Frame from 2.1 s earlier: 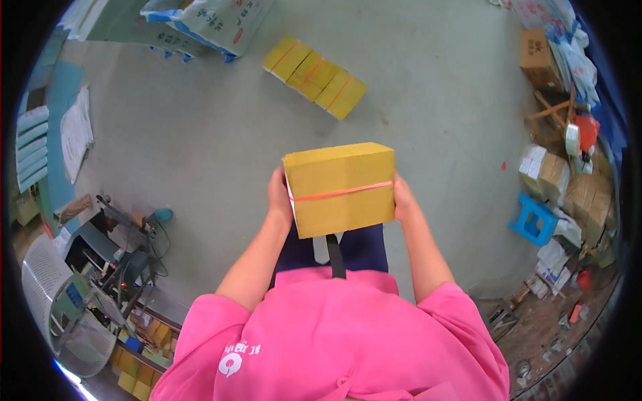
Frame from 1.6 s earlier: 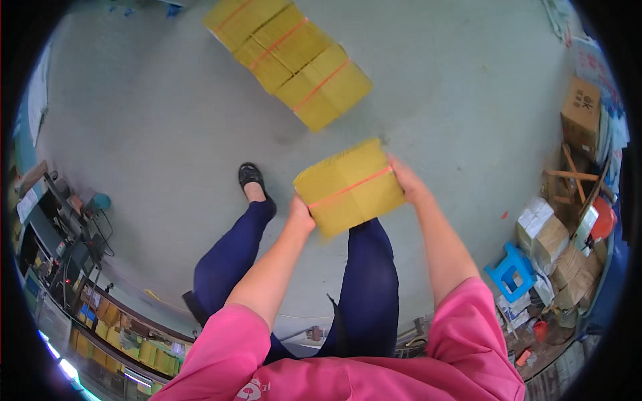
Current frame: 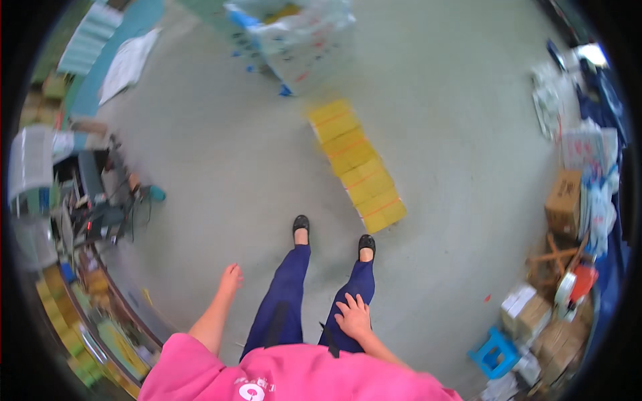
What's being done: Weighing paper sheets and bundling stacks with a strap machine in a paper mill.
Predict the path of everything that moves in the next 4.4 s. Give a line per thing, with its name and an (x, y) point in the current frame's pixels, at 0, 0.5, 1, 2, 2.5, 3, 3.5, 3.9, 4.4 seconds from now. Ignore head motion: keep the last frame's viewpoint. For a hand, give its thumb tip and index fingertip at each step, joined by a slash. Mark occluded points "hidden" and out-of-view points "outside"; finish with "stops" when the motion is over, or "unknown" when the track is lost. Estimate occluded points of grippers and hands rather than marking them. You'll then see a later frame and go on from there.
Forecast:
left hand: (238, 267)/(236, 264) (283, 356)/(291, 356) (211, 353)/(216, 351) (112, 347)/(115, 347) (88, 341)/(93, 348) (92, 340)/(95, 346) (92, 346)/(94, 347) stops
right hand: (339, 314)/(341, 303) (306, 273)/(309, 264) (186, 271)/(191, 268) (122, 279)/(124, 276) (95, 298)/(98, 298) (92, 311)/(94, 312) (83, 334)/(85, 336) (87, 340)/(88, 339) (87, 343)/(88, 344)

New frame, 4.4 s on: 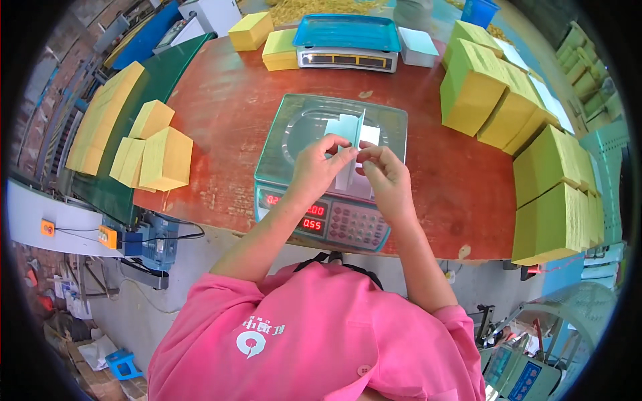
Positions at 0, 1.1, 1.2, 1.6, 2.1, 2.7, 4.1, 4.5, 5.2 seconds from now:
white paper sheet: (350, 150) (349, 150) (348, 149) (348, 149) (348, 150) (348, 151) (498, 241) (573, 204) (564, 210)
white paper sheet: (356, 152) (352, 152) (351, 152) (351, 151) (352, 153) (353, 154) (471, 241) (474, 258) (473, 262)
left hand: (353, 153)/(348, 149) (344, 157)/(344, 153) (345, 156)/(344, 153) (347, 156)/(344, 153) (347, 157)/(345, 154) (349, 152)/(345, 154) (491, 196)/(496, 196) (567, 190)/(566, 183) (561, 199)/(555, 180)
right hand: (366, 166)/(362, 156) (360, 164)/(359, 147) (359, 164)/(358, 146) (360, 164)/(359, 147) (359, 162)/(359, 149) (358, 159)/(357, 152) (485, 245)/(487, 245) (486, 262)/(488, 259) (485, 263)/(485, 261)

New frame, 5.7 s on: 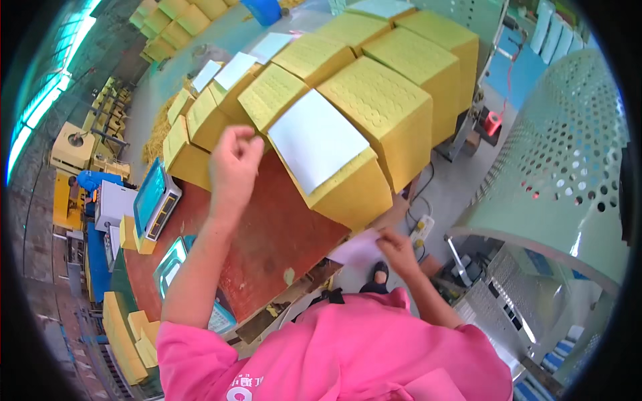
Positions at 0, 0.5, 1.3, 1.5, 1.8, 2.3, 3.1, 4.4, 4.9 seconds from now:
yellow paper stack: (338, 175) (341, 182) (420, 342) (462, 367) (492, 366) (485, 359) (492, 366) (491, 367) (488, 362)
white paper sheet: (316, 140) (335, 150) (424, 318) (434, 341) (472, 349) (473, 336) hidden hidden (463, 338)
white paper sheet: (357, 250) (385, 218) (452, 375) (474, 400) (499, 387) (495, 370) (506, 378) (503, 378) hidden
left hand: (263, 136)/(256, 129) (329, 134)/(321, 112) (387, 312)/(399, 287) (440, 343)/(455, 324) (476, 348)/(491, 332) (474, 343)/(477, 325) (475, 342)/(477, 327) (491, 334)/(491, 319) (480, 326)/(477, 322)
right hand: (378, 243)/(377, 238) (398, 217)/(392, 209) (453, 377)/(451, 369) (480, 397)/(478, 394) (501, 388)/(500, 378) (495, 371)/(495, 364) (511, 380)/(508, 368) (509, 376)/(506, 368) (507, 376)/(504, 368)

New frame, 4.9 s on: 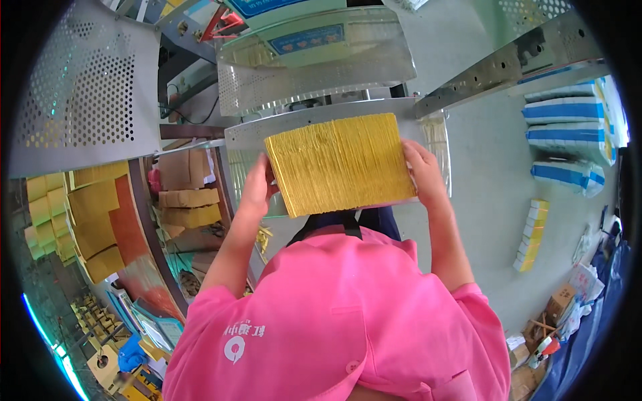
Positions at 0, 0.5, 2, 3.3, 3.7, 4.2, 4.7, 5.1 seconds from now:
yellow paper stack: (339, 164) (326, 156) (378, 116) (353, 140) (356, 142) (359, 135) (353, 99) (352, 99)
left hand: (264, 154)/(278, 151) (267, 162)/(278, 156) (315, 144)/(317, 134) (280, 145)/(294, 152) (285, 146)/(300, 141) (296, 140)/(313, 129) (297, 100)/(307, 94) (299, 99)/(307, 94)
right hand: (408, 147)/(398, 144) (393, 145)/(385, 131) (314, 132)/(311, 78) (420, 129)/(410, 132) (419, 123)/(408, 119) (420, 116)/(406, 108) (413, 88)/(402, 84) (410, 85)/(397, 78)

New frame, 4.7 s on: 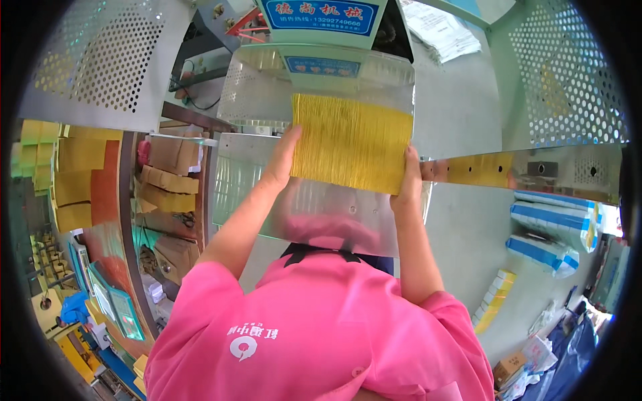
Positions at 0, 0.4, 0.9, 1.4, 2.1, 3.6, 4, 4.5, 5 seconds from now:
yellow paper stack: (351, 143) (353, 144) (356, 142) (361, 144) (330, 195) (318, 223) (325, 196) (435, 331) (458, 369)
left hand: (298, 130)/(310, 125) (300, 130)/(310, 124) (307, 125)/(319, 122) (311, 126)/(323, 126) (261, 176)/(270, 176) (265, 184)/(280, 165) (291, 179)/(302, 166) (412, 283)/(415, 273) (472, 343)/(466, 341)
right hand: (411, 149)/(402, 140) (409, 146)/(399, 134) (410, 143)/(395, 139) (409, 144)/(407, 143) (388, 193)/(387, 185) (389, 206)/(386, 187) (372, 183)/(370, 168) (435, 320)/(437, 309) (441, 373)/(442, 366)

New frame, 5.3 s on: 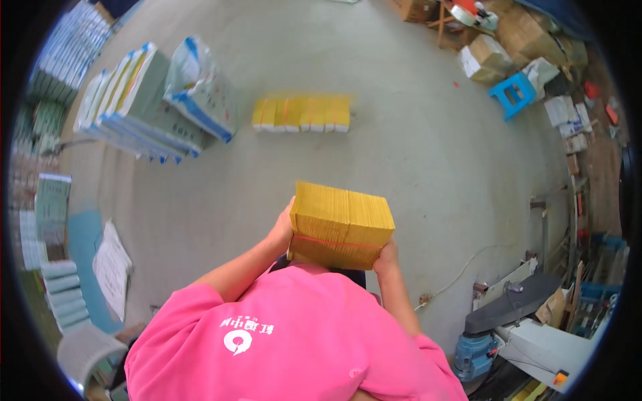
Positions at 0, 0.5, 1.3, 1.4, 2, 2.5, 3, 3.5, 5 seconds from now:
yellow paper stack: (339, 227) (374, 127) (373, 120) (374, 122) (358, 113) (359, 113) (359, 113) hidden hidden
white paper sheet: hidden hidden (373, 103) (374, 105) (356, 99) (356, 99) hidden hidden hidden
left hand: (298, 200)/(308, 204) (324, 124)/(342, 129) (359, 135)/(363, 133) (360, 136)/(365, 135) (346, 137)/(354, 137) (343, 143)/(336, 151) (395, 225)/(402, 225) (405, 259)/(405, 255) outside
right hand: (383, 226)/(372, 221) (405, 119)/(395, 126) (373, 108)/(377, 116) (373, 109)/(377, 117) (368, 102)/(372, 107) (383, 121)/(383, 125) (403, 115)/(398, 117) (333, 183)/(329, 183) outside

